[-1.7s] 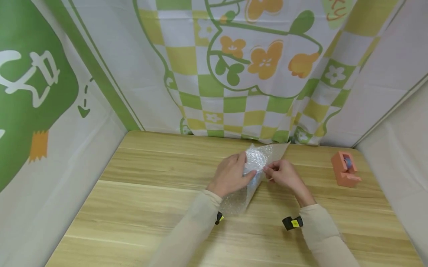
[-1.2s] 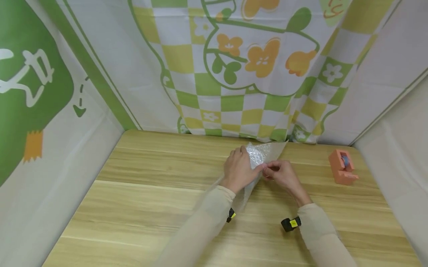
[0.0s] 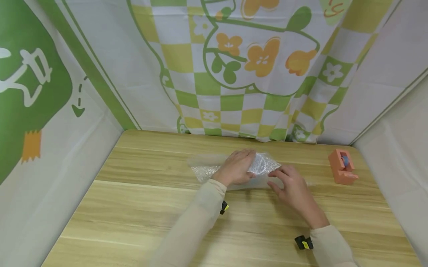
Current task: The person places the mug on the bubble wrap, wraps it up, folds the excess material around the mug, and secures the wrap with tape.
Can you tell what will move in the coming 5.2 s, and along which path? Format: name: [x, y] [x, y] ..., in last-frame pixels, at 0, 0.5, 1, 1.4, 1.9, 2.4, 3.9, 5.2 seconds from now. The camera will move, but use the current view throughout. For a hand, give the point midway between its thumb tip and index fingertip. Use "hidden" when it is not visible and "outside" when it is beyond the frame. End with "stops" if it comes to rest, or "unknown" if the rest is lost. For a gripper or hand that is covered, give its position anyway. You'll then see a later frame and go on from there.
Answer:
right hand: [262, 178] [259, 177] [259, 173] [260, 172] [260, 170] [260, 163] [258, 169] [262, 160]

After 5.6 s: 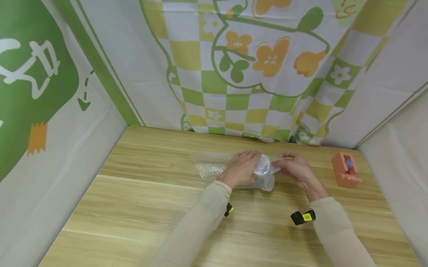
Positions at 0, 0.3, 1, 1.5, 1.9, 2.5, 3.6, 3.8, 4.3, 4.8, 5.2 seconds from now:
mug in clear bubble wrap: [257, 170] [258, 170] [259, 171] [254, 169] [251, 170] stops
right hand: [268, 158] [270, 158] [259, 161] [259, 161] [258, 162] [258, 165] [253, 170] stops

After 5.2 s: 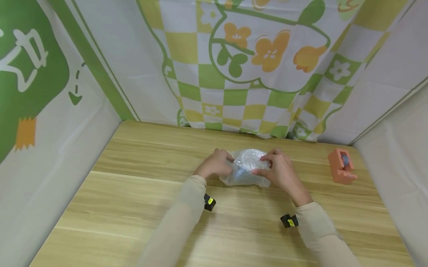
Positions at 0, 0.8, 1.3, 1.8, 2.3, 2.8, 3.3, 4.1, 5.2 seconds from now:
left hand: [227, 165] [231, 154] [231, 149] [241, 151] [238, 152] [244, 155] [246, 158] [245, 162] [243, 161]

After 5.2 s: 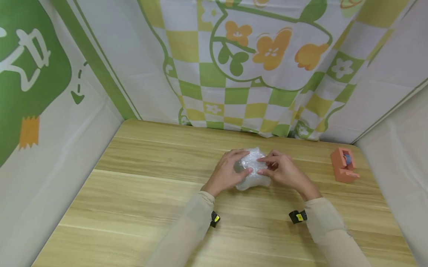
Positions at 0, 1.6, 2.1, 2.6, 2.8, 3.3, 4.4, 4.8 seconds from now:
right hand: [251, 166] [338, 171] [343, 171] [345, 172] [346, 173] [350, 176] [343, 178] [343, 176]

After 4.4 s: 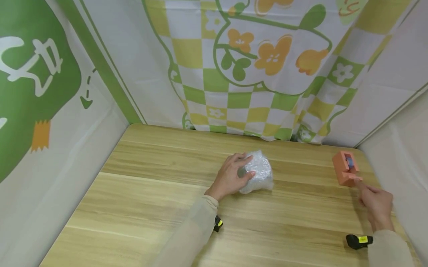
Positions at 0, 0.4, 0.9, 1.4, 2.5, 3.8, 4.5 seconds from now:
strip of clear tape: [355, 179] [355, 181] [356, 182] [343, 185] [280, 172] [258, 166] [259, 169]
right hand: [346, 182] [347, 180] [345, 180] [332, 183] [274, 174] [250, 165] [251, 170]

